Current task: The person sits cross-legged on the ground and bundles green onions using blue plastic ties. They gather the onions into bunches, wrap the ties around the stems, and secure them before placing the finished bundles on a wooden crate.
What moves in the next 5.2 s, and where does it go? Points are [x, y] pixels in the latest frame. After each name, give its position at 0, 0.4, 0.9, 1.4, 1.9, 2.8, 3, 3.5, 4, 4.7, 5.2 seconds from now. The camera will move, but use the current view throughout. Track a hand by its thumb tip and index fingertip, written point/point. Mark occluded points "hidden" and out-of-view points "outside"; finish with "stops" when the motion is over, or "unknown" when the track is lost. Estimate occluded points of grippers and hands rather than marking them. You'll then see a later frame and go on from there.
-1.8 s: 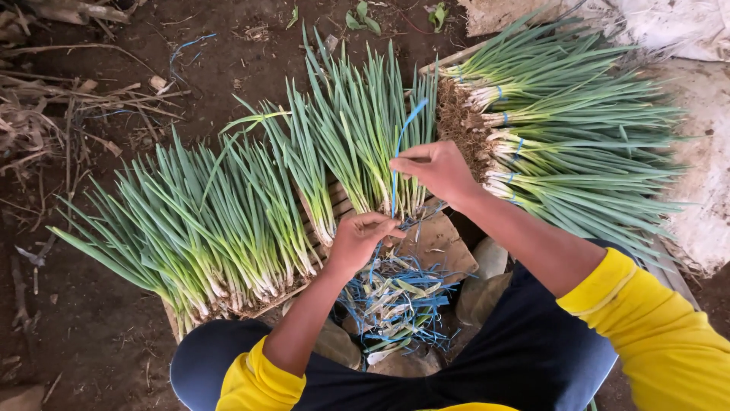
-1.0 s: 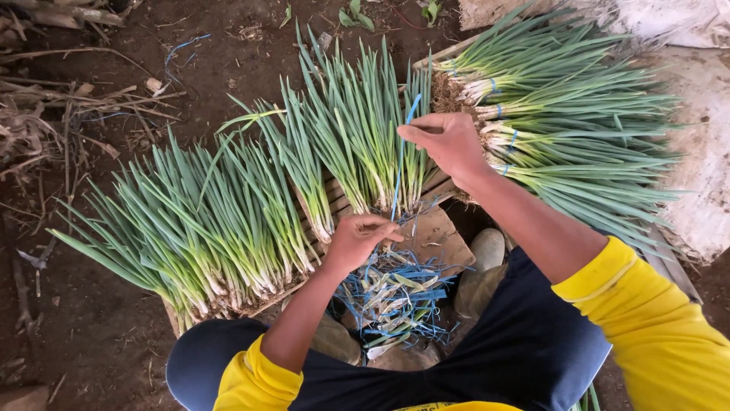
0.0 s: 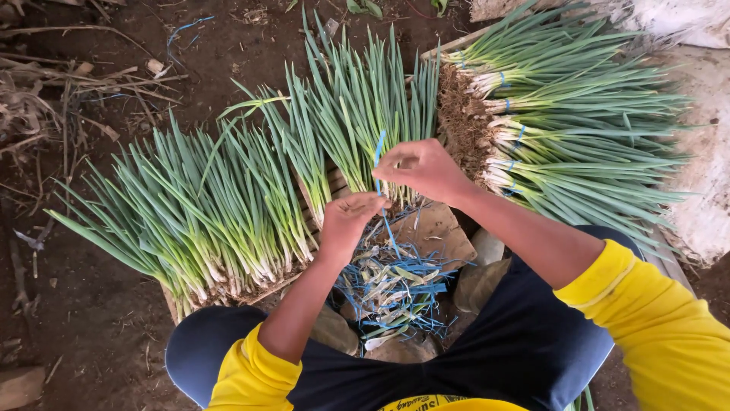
blue plastic tie: [379, 188] [376, 193] [376, 191] [383, 197] [387, 195] [387, 184] [386, 184] [379, 183] [383, 187] [392, 190] [400, 178]
left hand: [383, 201]/[386, 196] [380, 200]/[382, 197] [381, 201]/[383, 197] [384, 207]/[388, 203] [386, 209]/[390, 205] [392, 206]/[391, 196] [390, 207]/[388, 196] [380, 199]/[382, 195] [387, 206]/[386, 204] [391, 215]/[394, 212] [395, 220]/[397, 216]
right hand: [376, 173]/[379, 171] [380, 191]/[382, 191] [381, 193]/[381, 191] [382, 183]/[385, 184] [385, 177]/[387, 181] [385, 179]/[389, 182] [383, 183]/[387, 185] [382, 190]/[384, 188] [384, 187]/[385, 186] [394, 165]/[396, 168] [409, 145]/[408, 148]

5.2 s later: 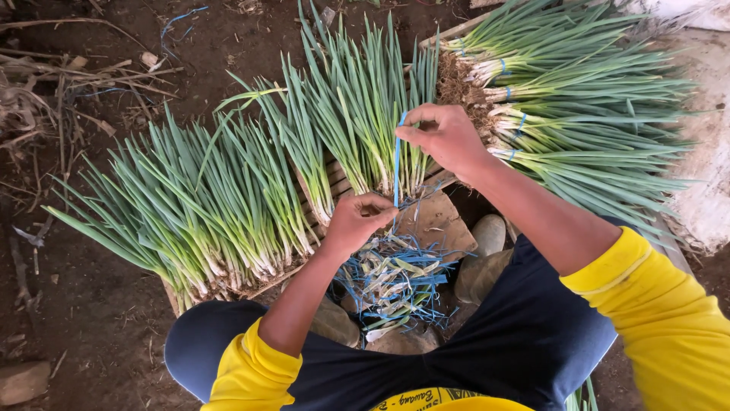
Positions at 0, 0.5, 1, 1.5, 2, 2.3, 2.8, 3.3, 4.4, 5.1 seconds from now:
blue plastic tie: [397, 169] [408, 159] [417, 147] [384, 198] [381, 186] [385, 187] [390, 171] [401, 140] [421, 152] [410, 201]
left hand: [393, 212]/[395, 207] [395, 216]/[397, 212] [398, 222]/[395, 216] [381, 201]/[386, 200] [383, 199]/[386, 200] [383, 203]/[386, 200] [387, 206]/[388, 202] [395, 218]/[396, 213] [414, 249]/[415, 242] [414, 249]/[414, 245]
right hand: [405, 135]/[404, 138] [423, 110]/[419, 112] [437, 87]/[435, 90] [387, 194]/[394, 203] [383, 185]/[387, 187] [385, 175]/[388, 176] [394, 156]/[394, 157] [403, 128]/[401, 128] [428, 87]/[429, 83] [378, 146]/[375, 152]

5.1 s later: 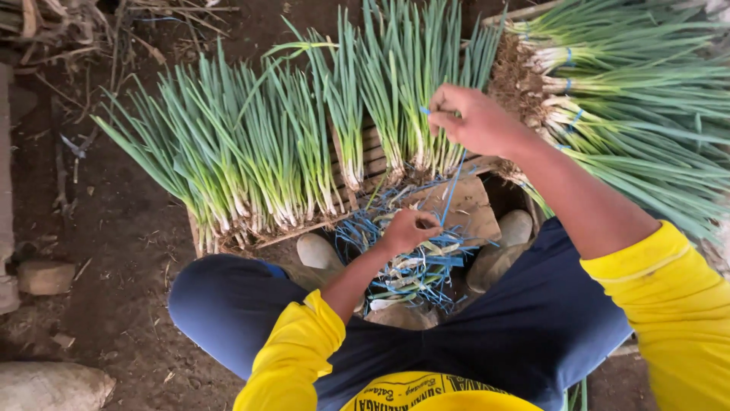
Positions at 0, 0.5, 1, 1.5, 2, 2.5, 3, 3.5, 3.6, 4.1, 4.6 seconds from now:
blue plastic tie: [456, 177] [469, 164] [450, 158] [457, 158] [461, 158] [458, 186] [450, 208] [468, 198] [468, 196] [467, 183] [466, 181]
bunch of green onions: [313, 158] [313, 158] [306, 147] [307, 145] [312, 141] [343, 112] [426, 119] [456, 120] [458, 117] [456, 86] [462, 103]
left hand: [441, 232]/[440, 228] [341, 204]/[327, 199] [343, 205]/[315, 200] [335, 202]/[315, 199] [338, 204]/[339, 211] [369, 180]/[360, 176] [431, 217]/[433, 190] [348, 177]/[353, 189] [360, 184]/[354, 186] [356, 195]/[350, 201] [351, 171]/[353, 167]
right hand: [437, 115]/[433, 120] [441, 115]/[435, 120] [438, 115]/[433, 120] [439, 120]/[433, 126] [445, 118]/[438, 122] [412, 152]/[426, 151] [396, 175]/[428, 182] [422, 154]/[459, 163] [421, 149]/[458, 158] [427, 144]/[466, 152] [425, 134]/[464, 149]

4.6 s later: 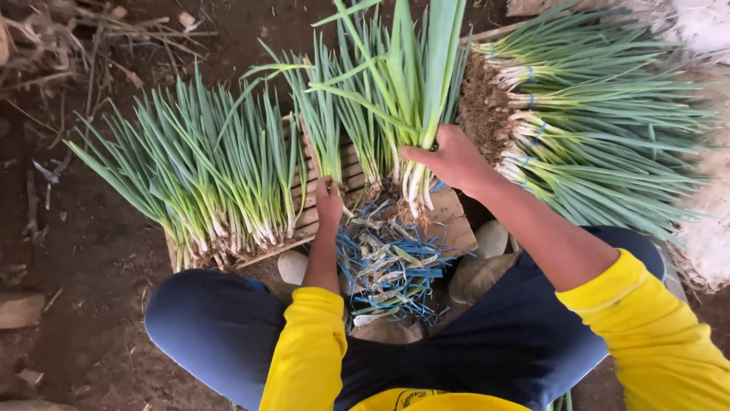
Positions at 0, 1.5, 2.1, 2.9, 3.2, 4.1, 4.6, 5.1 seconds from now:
blue plastic tie: [438, 186] [423, 196] hidden hidden hidden [364, 173] [362, 191] hidden
bunch of green onions: [419, 114] [351, 115] [247, 90] [225, 89] [222, 87] [299, 99] [336, 115] [423, 134]
left hand: [332, 181]/[334, 176] [383, 170]/[356, 152] [276, 113]/[257, 74] [255, 121]/[250, 97] [251, 109]/[247, 86] [326, 129]/[301, 118] [356, 160]/[348, 138] [397, 211]/[377, 170]
right hand: [396, 143]/[434, 155] [385, 161]/[404, 151] [349, 224]/[351, 213] [298, 210]/[291, 196] [303, 217]/[298, 204] [347, 178]/[348, 159] [351, 189]/[348, 171] [373, 189]/[398, 170]

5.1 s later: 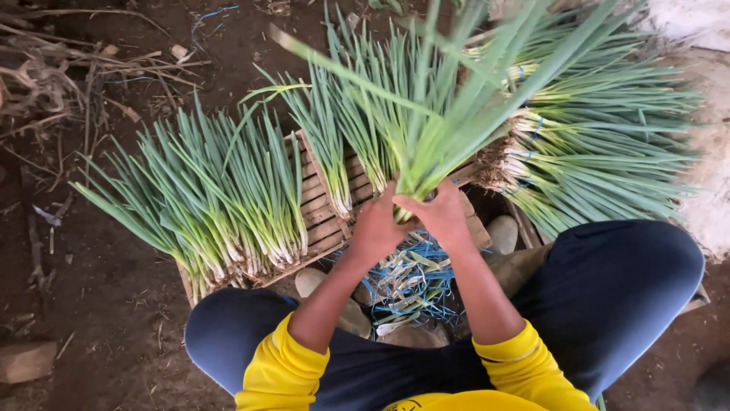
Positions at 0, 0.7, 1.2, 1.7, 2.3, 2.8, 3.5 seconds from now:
bunch of green onions: [439, 143] [440, 154] [436, 155] [432, 158] [408, 152] [410, 153] [414, 152]
left hand: [422, 222]/[396, 183] [412, 230]/[397, 229] [408, 227]/[405, 217] [435, 231]/[416, 193] [402, 211]/[390, 188] [433, 208]/[393, 184] [421, 219]/[403, 192]
right hand: [395, 203]/[416, 181] [399, 186]/[415, 185] [394, 201]/[404, 185] [405, 195]/[418, 176] [404, 196]/[415, 202] [421, 186]/[428, 204] [411, 197]/[419, 195]

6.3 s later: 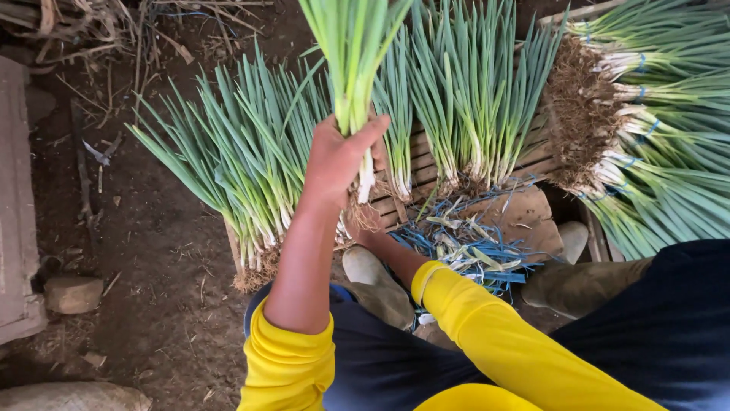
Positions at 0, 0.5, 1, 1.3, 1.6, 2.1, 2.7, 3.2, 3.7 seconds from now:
blue plastic tie: hidden hidden hidden hidden [494, 161] [514, 205] [530, 196] [544, 189] hidden
bunch of green onions: [354, 86] [334, 92] [339, 87] [347, 80] [394, 82] [453, 106] [467, 118] [488, 126] [556, 159]
single green onion: hidden hidden hidden hidden [490, 92] [501, 129] [486, 131] hidden hidden
left hand: [386, 119]/[379, 129] [374, 111]/[365, 128] [376, 115]/[370, 122] [385, 112]/[375, 119] [422, 122]/[414, 135] [489, 164]/[445, 169] [499, 188]/[483, 183] [505, 199]/[502, 203] [525, 237]/[511, 221]
right hand: [343, 217]/[347, 211] [324, 230]/[326, 230] [336, 219]/[337, 209] [370, 207]/[369, 201] [482, 169]/[480, 154] [507, 208]/[506, 184] [498, 225]/[489, 199] [526, 194]/[519, 194] [496, 200]/[523, 177]

